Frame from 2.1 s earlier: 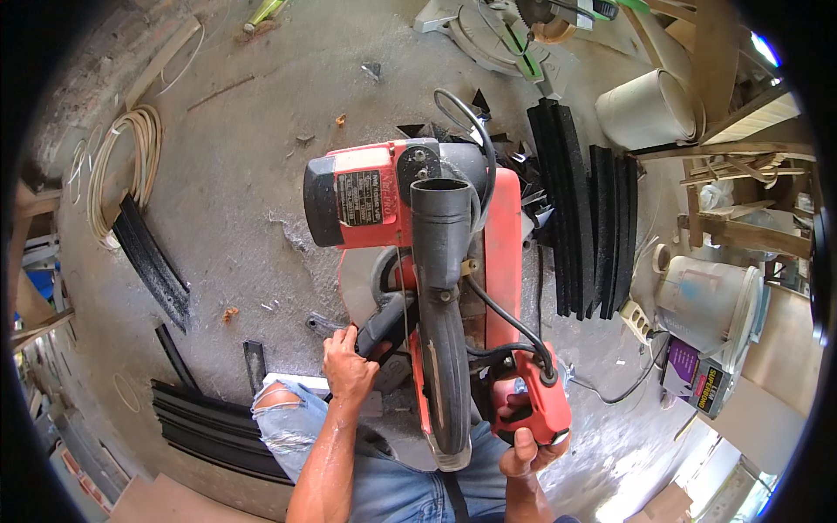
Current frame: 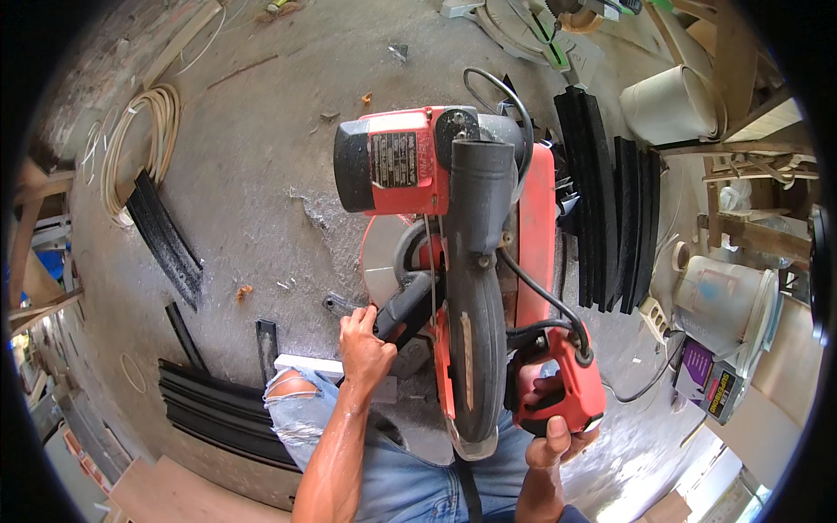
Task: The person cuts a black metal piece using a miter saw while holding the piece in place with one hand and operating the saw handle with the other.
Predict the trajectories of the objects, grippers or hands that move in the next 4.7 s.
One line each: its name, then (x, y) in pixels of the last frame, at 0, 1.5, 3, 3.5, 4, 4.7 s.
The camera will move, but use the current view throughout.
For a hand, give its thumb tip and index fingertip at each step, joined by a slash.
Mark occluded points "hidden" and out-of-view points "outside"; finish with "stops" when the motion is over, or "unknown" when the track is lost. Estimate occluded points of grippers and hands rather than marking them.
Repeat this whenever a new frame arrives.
red and black miter saw head: (476, 268) (480, 217) stops
long black metal profile piece: (407, 328) (389, 318) stops
left hand: (393, 328)/(376, 310) (380, 305)/(364, 297) (380, 307)/(367, 301) (383, 307)/(367, 304) (386, 308)/(369, 303) (380, 307)/(369, 297)
right hand: (558, 422)/(565, 376) (438, 298)/(461, 276) (431, 306)/(458, 271) (430, 302)/(458, 272) (427, 302)/(455, 271) (433, 295)/(452, 269)

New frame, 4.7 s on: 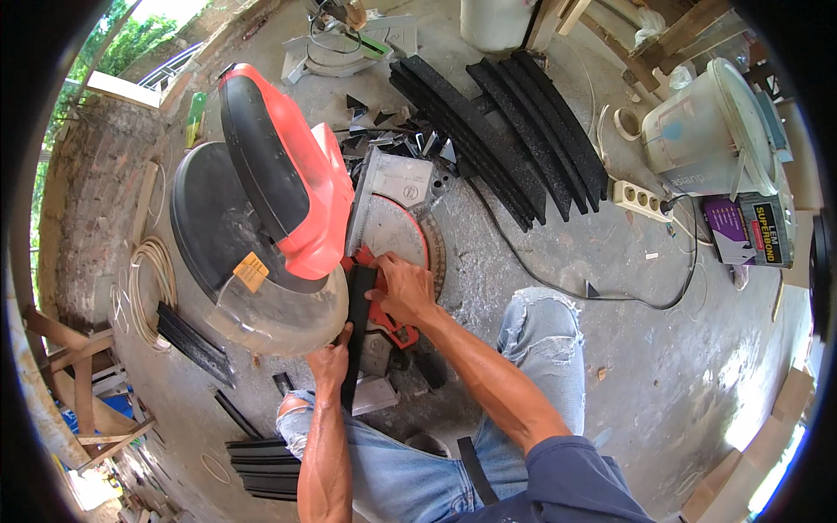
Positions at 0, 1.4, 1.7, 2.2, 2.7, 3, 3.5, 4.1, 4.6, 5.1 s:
red and black miter saw head: (271, 218) (271, 218) (271, 218) (215, 235) (283, 264) (319, 243) (349, 257) (343, 253) (328, 245) (335, 249)
long black metal profile piece: (357, 329) (354, 329) (359, 327) (370, 322) (380, 318) (379, 323) (374, 336) stops
left hand: (346, 325)/(336, 321) (343, 324)/(336, 327) (349, 324)/(337, 319) (363, 322)/(348, 326) (373, 329)/(352, 328) (369, 333)/(349, 330) (365, 342)/(344, 329) stops
right hand: (372, 294)/(377, 266) (370, 295)/(373, 266) (374, 279)/(379, 257) (226, 147)/(271, 45) (423, 313)/(489, 238) (445, 339)/(486, 288) (453, 359)/(459, 332) (451, 360)/(463, 325) (444, 357)/(464, 313) (449, 361)/(467, 318)

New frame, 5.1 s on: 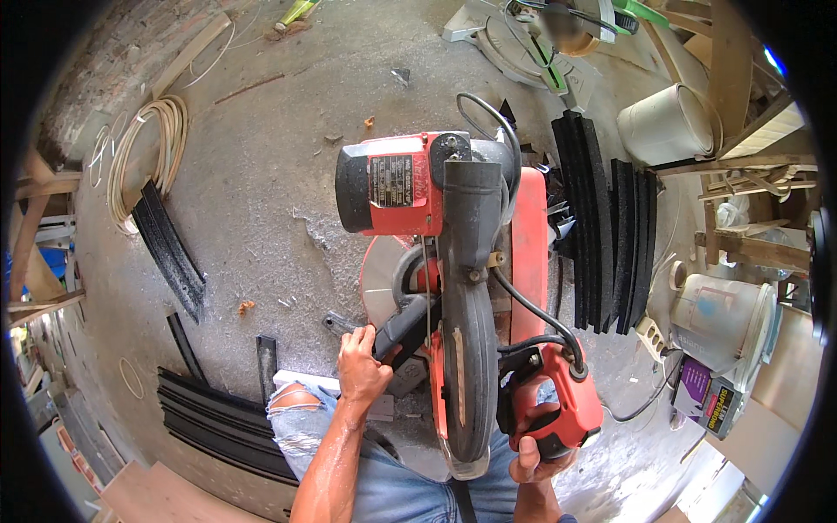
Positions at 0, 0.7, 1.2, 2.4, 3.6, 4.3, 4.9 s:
red and black miter saw head: (469, 290) (468, 295) (471, 325) (481, 364) (483, 370) (474, 339) (466, 290)
long black metal profile piece: (403, 353) (401, 352) (395, 348) (384, 337) (387, 341) (388, 347) (393, 359)
left hand: (392, 351)/(373, 328) (389, 350)/(373, 328) (392, 338)/(374, 328) (367, 345)/(353, 317) (373, 343)/(362, 324) (373, 348)/(357, 327) (382, 362)/(356, 342)
right hand: (526, 438)/(548, 407) (514, 436)/(537, 406) (518, 416)/(551, 392) (525, 399)/(548, 379) (520, 406)/(548, 386) (518, 405)/(542, 388) (513, 431)/(533, 407)

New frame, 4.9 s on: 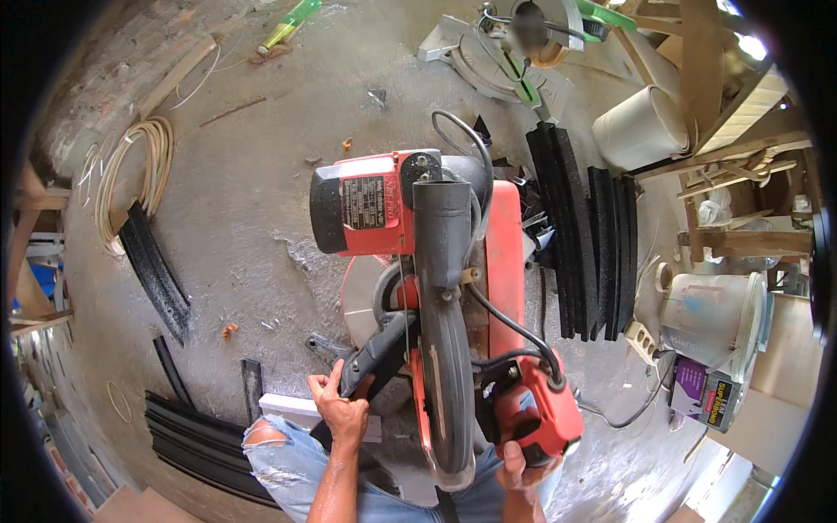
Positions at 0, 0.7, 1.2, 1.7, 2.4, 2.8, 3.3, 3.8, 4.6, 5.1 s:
long black metal profile piece: (378, 379) (379, 384) (380, 382) (382, 380) (380, 379) (380, 380) (380, 380) (381, 379) (379, 377) (379, 362)
left hand: (367, 383)/(340, 364) (367, 388)/(340, 363) (370, 384)/(339, 363) (371, 384)/(340, 363) (372, 383)/(340, 363) (370, 382)/(340, 363) (365, 386)/(339, 363) (372, 382)/(340, 362) (369, 382)/(341, 363) (371, 369)/(358, 340)
right hand: (504, 444)/(523, 419) (513, 455)/(521, 428) (507, 451)/(506, 433) (509, 450)/(511, 434) (511, 448)/(514, 427) (510, 443)/(515, 419) (510, 444)/(517, 418) (511, 433)/(520, 403) (514, 444)/(526, 415) (508, 426)/(519, 407)

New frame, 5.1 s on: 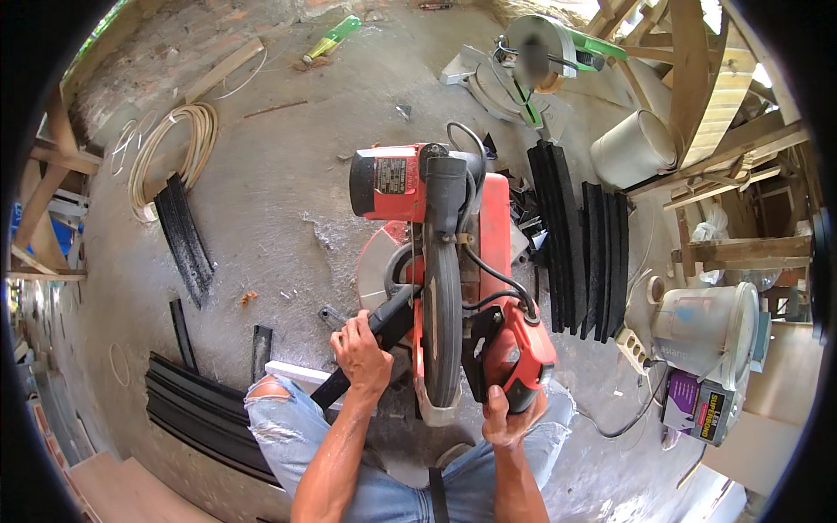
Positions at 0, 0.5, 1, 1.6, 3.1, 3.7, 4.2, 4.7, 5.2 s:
red and black miter saw head: (445, 268) (445, 268) (444, 270) (444, 270) (454, 263) (449, 261) (446, 262) (451, 267) (463, 271)
long black metal profile piece: (383, 337) (390, 332) (391, 329) (385, 330) (396, 333) (396, 334) (399, 332) stops
left hand: (375, 344)/(367, 314) (394, 348)/(389, 329) (391, 346)/(388, 335) (380, 337)/(365, 320) (387, 338)/(373, 325) (383, 338)/(371, 325) (381, 338)/(370, 326) (389, 337)/(372, 328) (388, 340)/(376, 325)
right hand: (495, 391)/(506, 376) (495, 383)/(504, 363) (497, 379)/(505, 361) (499, 377)/(506, 374) (619, 307)/(555, 312) (608, 276)/(555, 270) (599, 296)/(539, 310) (600, 317)/(545, 324) (606, 331)/(555, 327)

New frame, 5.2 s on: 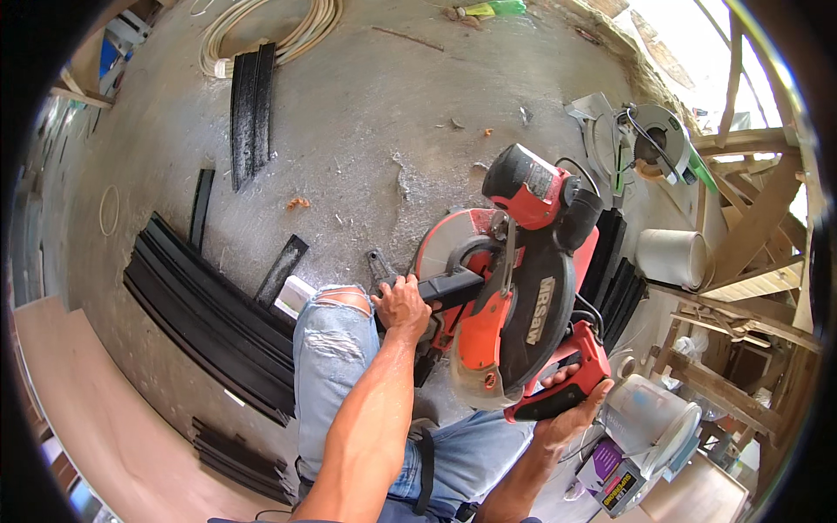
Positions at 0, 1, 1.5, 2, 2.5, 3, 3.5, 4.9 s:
red and black miter saw head: (536, 290) (543, 289) (543, 287) (547, 287) (551, 286) (555, 285) (555, 284) (543, 287)
right hand: (616, 386)/(580, 366) (624, 377)/(588, 349) (625, 376)/(586, 361) (629, 376)/(588, 358) (635, 371)/(595, 360) (644, 368)/(602, 358) (642, 367)/(602, 345) (628, 370)/(595, 351)

